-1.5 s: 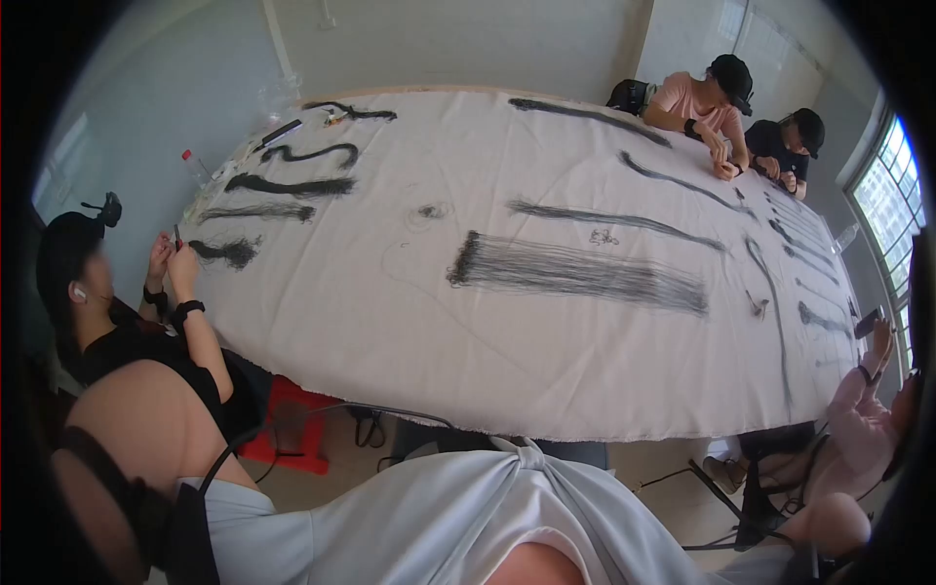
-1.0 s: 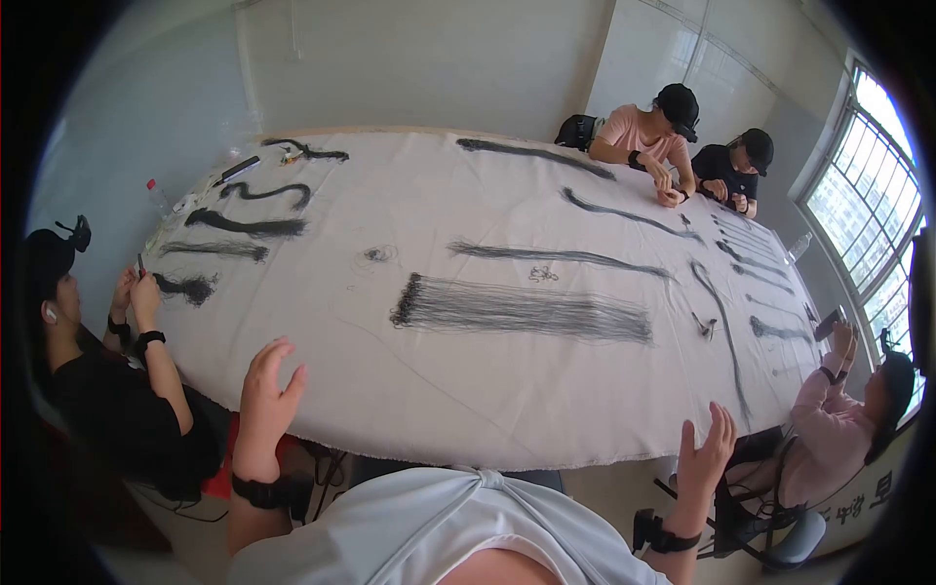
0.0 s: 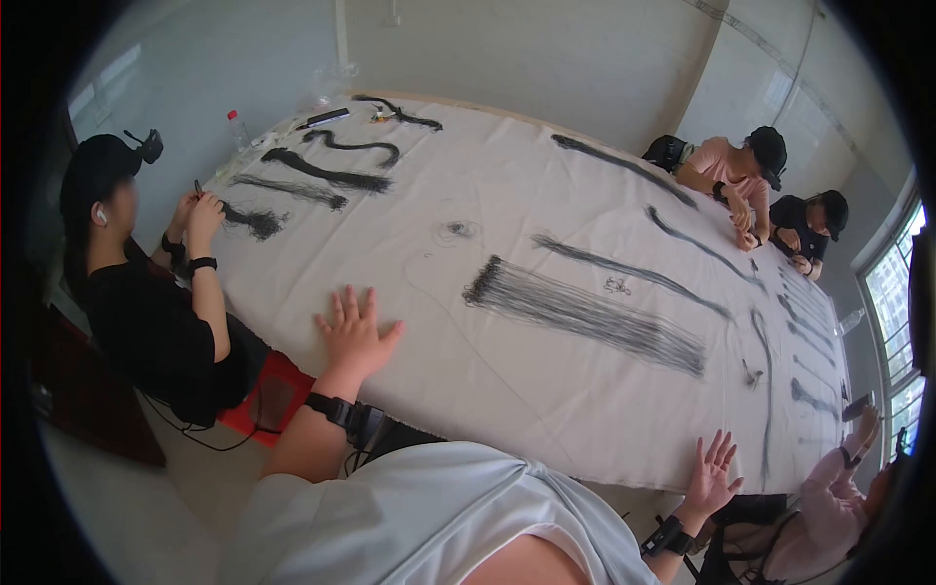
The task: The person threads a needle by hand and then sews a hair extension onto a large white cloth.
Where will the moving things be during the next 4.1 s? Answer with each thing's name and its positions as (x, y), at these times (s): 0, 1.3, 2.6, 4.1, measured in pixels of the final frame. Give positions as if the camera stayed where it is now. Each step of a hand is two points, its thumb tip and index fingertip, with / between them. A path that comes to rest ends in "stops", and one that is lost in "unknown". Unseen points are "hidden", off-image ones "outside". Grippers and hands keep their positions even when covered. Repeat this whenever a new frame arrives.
right hand: (747, 468)/(736, 438) (711, 426)/(720, 402) (544, 425)/(544, 418) (546, 441)/(545, 433)

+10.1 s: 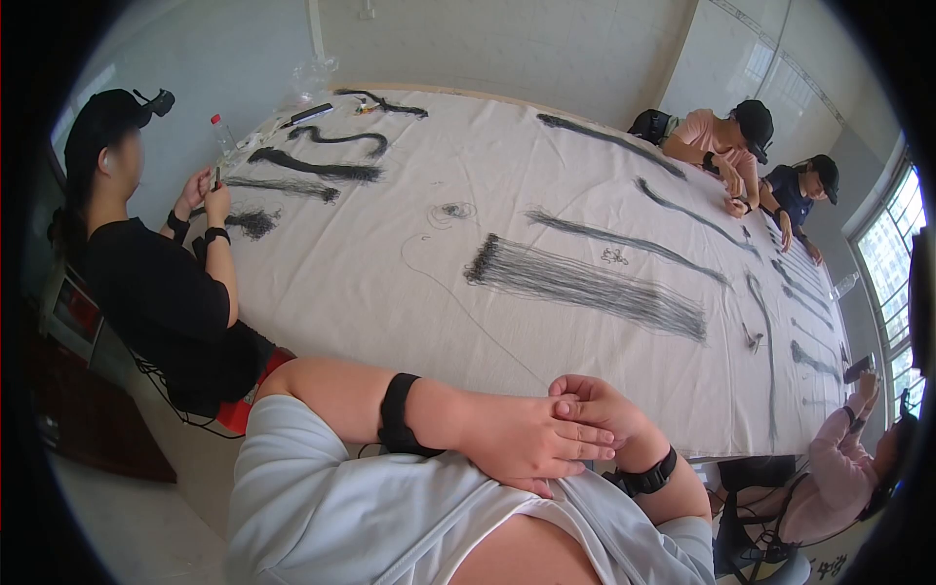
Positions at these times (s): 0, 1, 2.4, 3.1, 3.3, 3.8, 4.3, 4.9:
left hand: (549, 498)/(584, 468) (404, 352)/(387, 305) (353, 285)/(362, 283) (399, 304)/(360, 274) (392, 304)/(354, 272) (398, 314)/(364, 283) (525, 273)/(553, 293) (533, 278)/(560, 295)
right hand: (559, 408)/(554, 398) (678, 389)/(718, 378) (712, 388)/(738, 371) (693, 392)/(726, 386) (694, 391)/(729, 381) (738, 415)/(718, 372) (647, 328)/(647, 293) (637, 338)/(638, 298)

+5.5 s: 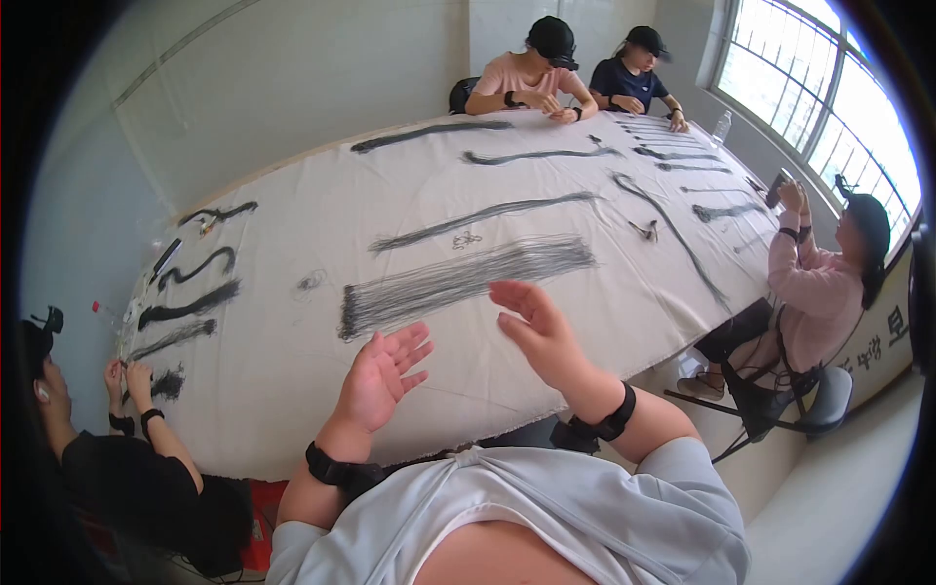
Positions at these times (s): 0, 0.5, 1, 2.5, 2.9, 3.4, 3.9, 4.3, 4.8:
left hand: (379, 330)/(422, 327) (386, 331)/(428, 329) (401, 336)/(447, 332) (431, 394)/(473, 345) (427, 398)/(473, 348) (426, 397)/(478, 355) stops
right hand: (490, 348)/(481, 300) (497, 326)/(486, 292) (473, 399)/(463, 399) (457, 429)/(433, 378) (456, 425)/(432, 380) (457, 422)/(434, 384) stops

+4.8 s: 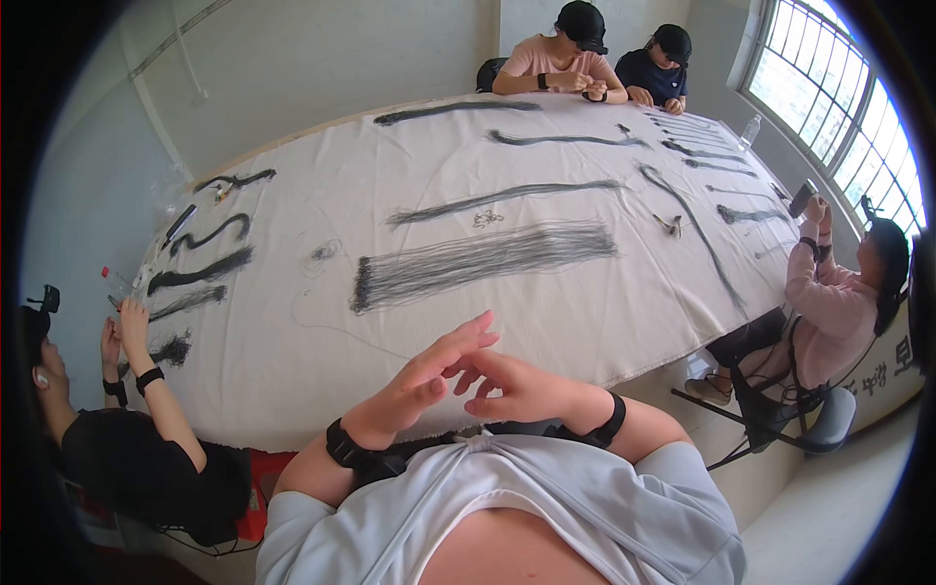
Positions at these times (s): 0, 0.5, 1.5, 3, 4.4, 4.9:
single thin black thread: (371, 345) (371, 345) (371, 345) (371, 345) (390, 351) (467, 330)
tiny curved metal needle: (306, 292) hidden hidden (300, 287) (303, 365) (304, 365)
left hand: (439, 383)/(493, 339) (437, 385)/(490, 336) (384, 311)/(415, 293) (303, 295)/(299, 291) (302, 367)/(310, 370) (304, 365)/(313, 371)
right hand: (472, 405)/(450, 368) (468, 402)/(448, 365) (526, 298)/(519, 245) (515, 265)/(517, 261) (492, 385)/(493, 374) (605, 300)/(605, 296)

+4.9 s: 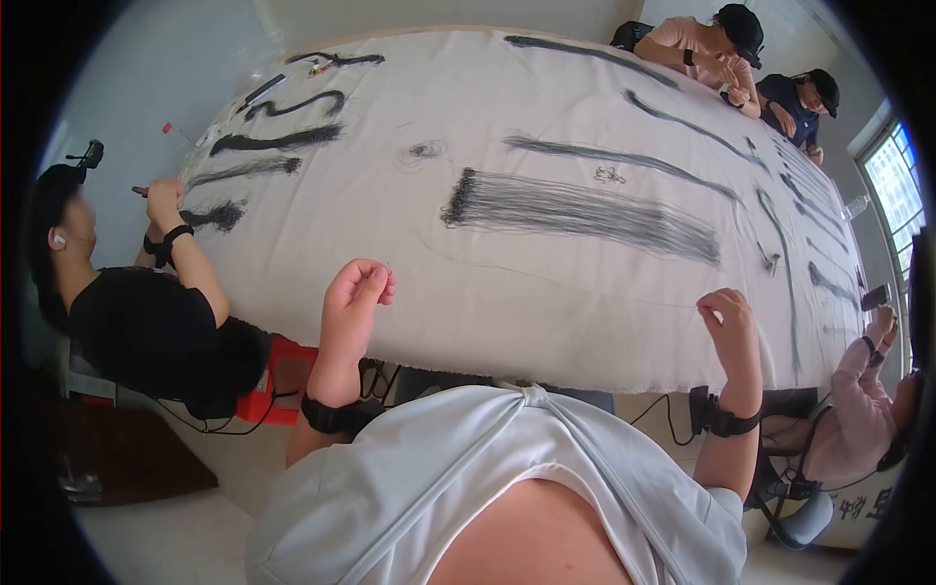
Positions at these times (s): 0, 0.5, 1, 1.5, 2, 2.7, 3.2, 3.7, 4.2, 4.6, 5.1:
single thin black thread: (563, 284) (570, 284) (548, 273) (572, 211) (568, 213) (559, 217) (553, 224) (554, 228) (555, 231) (554, 231) (558, 216)
tiny curved metal needle: (385, 271) (485, 215) (525, 185) (545, 215) (547, 221) (547, 226) (548, 228) (549, 236) (545, 244) (549, 245) (547, 226)
left hand: (380, 269)/(387, 277) (478, 213)/(483, 223) (522, 185)/(528, 193) (540, 212)/(540, 219) (542, 222)/(541, 225) (542, 225)/(540, 228) (543, 227)/(544, 231) (542, 231)/(552, 240) (539, 237)/(551, 237) (543, 242)/(546, 242) (543, 226)/(544, 224)
right hand: (705, 311)/(706, 307) (644, 303)/(643, 272) (552, 285)/(554, 281) (573, 210)/(575, 217) (570, 214)/(569, 221) (563, 222)/(563, 225) (557, 231)/(556, 233) (557, 231)/(553, 230) (561, 230)/(556, 231) (563, 225)/(560, 226) (571, 215)/(573, 217)

